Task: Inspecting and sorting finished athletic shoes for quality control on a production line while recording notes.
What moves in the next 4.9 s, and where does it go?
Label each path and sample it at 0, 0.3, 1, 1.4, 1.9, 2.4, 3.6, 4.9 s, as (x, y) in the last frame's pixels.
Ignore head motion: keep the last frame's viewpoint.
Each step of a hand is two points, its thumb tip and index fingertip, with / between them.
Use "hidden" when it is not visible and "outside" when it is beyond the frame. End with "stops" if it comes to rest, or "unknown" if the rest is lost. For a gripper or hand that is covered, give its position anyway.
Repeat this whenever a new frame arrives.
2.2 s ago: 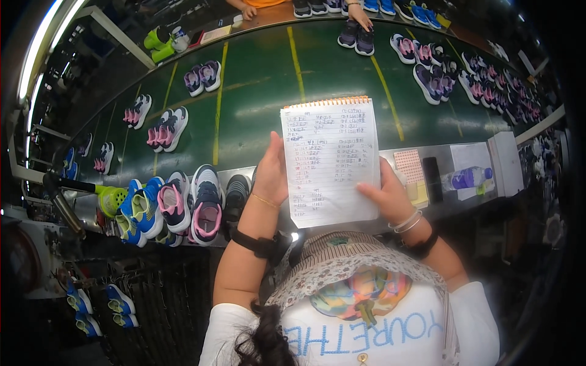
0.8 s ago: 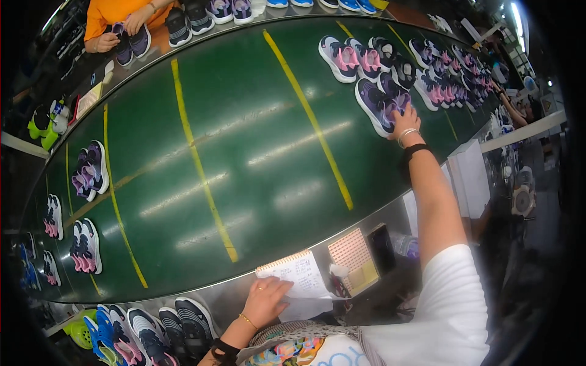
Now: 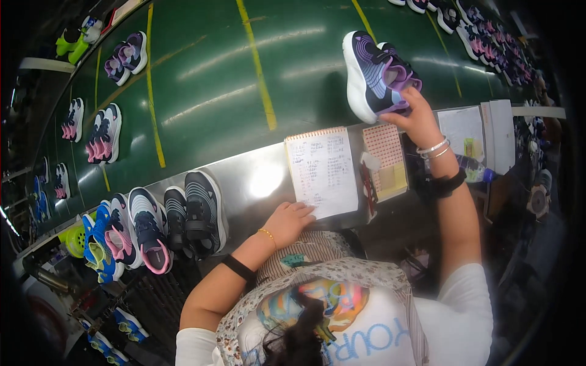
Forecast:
pair of navy and purple sneakers: (380, 78) (372, 144) (395, 164) (388, 166) (385, 166) (389, 168) (381, 167) (384, 169)
left hand: (303, 225)/(312, 218) (296, 224)/(309, 214) (298, 216)/(313, 206) (297, 216)/(313, 204) (292, 217)/(307, 201) (298, 217)/(311, 200) stops
right hand: (383, 119)/(390, 96) (370, 191)/(379, 168) (393, 210)/(404, 190) (381, 209)/(388, 196) (374, 210)/(379, 196) stops

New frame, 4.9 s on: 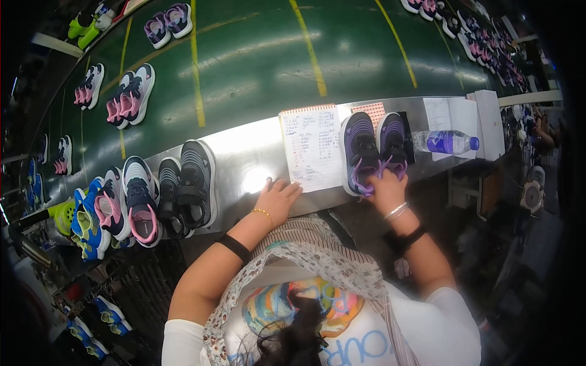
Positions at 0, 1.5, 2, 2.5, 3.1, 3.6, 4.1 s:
pair of navy and purple sneakers: (374, 152) (373, 154) (385, 135) (366, 123) (354, 70) (393, 22) (393, 22)
navy, white and pink sneaker: (121, 98) (121, 98) (121, 98) (121, 98) (121, 98) (121, 98) (101, 106)
navy, white and pink sneaker: (140, 94) (140, 94) (140, 94) (140, 94) (140, 94) (140, 94) (116, 93)
left hand: (288, 205)/(300, 188) (288, 208)/(302, 194) (291, 208)/(304, 196) (287, 210)/(300, 201) (293, 208)/(305, 198) (295, 208)/(306, 203) (195, 99)/(185, 85)
right hand: (367, 197)/(369, 184) (368, 200)/(370, 187) (382, 187)/(387, 170) (429, 152)/(386, 119) (369, 106)/(372, 85) (313, 300)/(262, 299) outside

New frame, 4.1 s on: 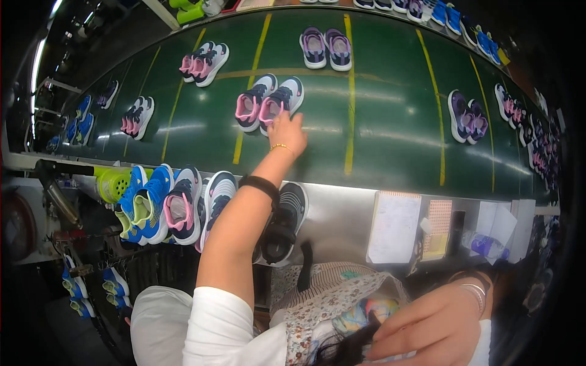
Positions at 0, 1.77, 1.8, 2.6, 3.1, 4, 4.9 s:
navy, white and pink sneaker: (255, 102) (335, 204) (335, 208) (349, 242) (339, 223) (346, 197) (419, 88)
navy, white and pink sneaker: (282, 102) (391, 219) (391, 224) (402, 236) (403, 224) (367, 206) (442, 92)
left hand: (307, 135)/(302, 118) (288, 178)/(342, 180) (289, 182)/(340, 186) (319, 223)/(325, 185) (321, 186)/(347, 172) (289, 182)/(331, 172) (176, 261)/(181, 251)
right hand: outside (425, 209)/(372, 187) (422, 213)/(370, 194) (414, 224)/(404, 197) (417, 190)/(388, 181) (367, 237)/(356, 200) (431, 96)/(439, 75)

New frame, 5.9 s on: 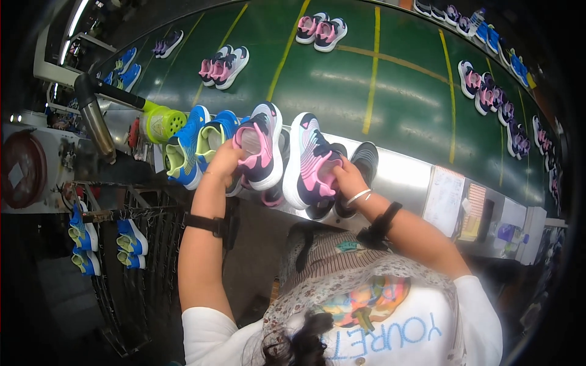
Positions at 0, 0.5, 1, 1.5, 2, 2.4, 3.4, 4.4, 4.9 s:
larger navy, white and pink sneaker: (261, 146) (322, 144) (357, 162) (357, 157) (363, 157) (359, 178) (414, 189) (424, 191) (432, 199)
larger navy, white and pink sneaker: (309, 162) (376, 154) (422, 171) (419, 174) (423, 175) (422, 193) hidden hidden (392, 168)
left hand: (247, 151)/(251, 141) (300, 161)/(317, 149) (309, 147)/(355, 152) (310, 139)/(342, 143) (322, 145)/(345, 145) (316, 150)/(362, 164) (395, 157)/(398, 159) (395, 154)/(396, 163) (421, 175)/(414, 162)
right hand: (334, 168)/(331, 157) (388, 165)/(379, 151) (440, 184)/(403, 168) (432, 190)/(408, 171) (435, 198)/(421, 168) (415, 189)/(390, 179) (412, 195)/(393, 191) (441, 208)/(440, 208) (445, 213)/(445, 214)

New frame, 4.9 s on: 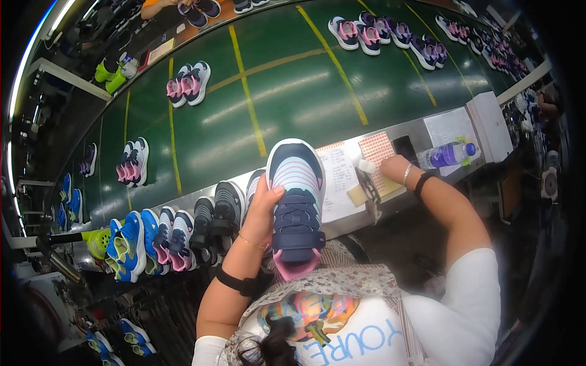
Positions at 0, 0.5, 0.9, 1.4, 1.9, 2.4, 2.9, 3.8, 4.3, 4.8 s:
larger navy, white and pink sneaker: (296, 207) (299, 211) (299, 210) (303, 210) (325, 189) (227, 240) outside outside (117, 364) (117, 364)
larger navy, white and pink sneaker: (255, 188) (255, 188) (255, 188) (255, 188) (267, 208) (177, 350) outside outside (103, 353) (103, 353)
black sneaker with gray stripes: (203, 227) (203, 227) (203, 227) (203, 227) (203, 227) (203, 227) (203, 227) (203, 227) (221, 226) (220, 213)
black sneaker with gray stripes: (227, 216) (227, 216) (227, 216) (227, 216) (227, 216) hidden hidden (279, 194) (288, 197) (285, 185)
small red arrow sticker: hidden (384, 150) (311, 163) (299, 160) hidden hidden hidden hidden hidden hidden
left hand: (281, 186)/(285, 168) (286, 190)/(291, 168) (290, 189)/(296, 169) (287, 191)/(286, 171) (298, 240)/(295, 215) (271, 293)/(240, 276) outside (206, 271)/(194, 256) (238, 240)/(237, 221) (240, 232)/(233, 209)
right hand: (386, 170)/(387, 170) (383, 152)/(384, 151) (332, 168)/(323, 159) (333, 195)/(318, 176) (343, 169)/(320, 184) (223, 222)/(216, 230) (216, 303)/(209, 288) (278, 221)/(296, 196) (302, 215)/(296, 202) (303, 210)/(295, 188)

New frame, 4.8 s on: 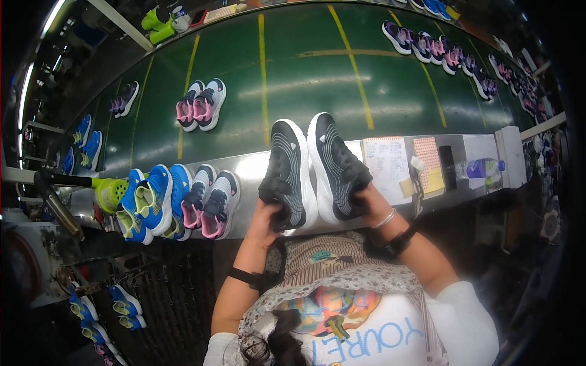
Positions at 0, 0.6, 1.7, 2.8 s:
black sneaker with gray stripes: (288, 175) (292, 188) (331, 150) (393, 55)
black sneaker with gray stripes: (336, 167) (331, 171) (342, 179) (410, 49)
pair of small navy, white and pink sneakers: (210, 200) (210, 200) (216, 199) (293, 174)
left hand: (281, 207)/(276, 181) (287, 188)/(278, 174) (229, 224)/(222, 217) (287, 215)/(276, 203)
right hand: (353, 194)/(346, 172) (338, 179)/(343, 159) (373, 168)/(355, 161) (383, 95)/(386, 77)

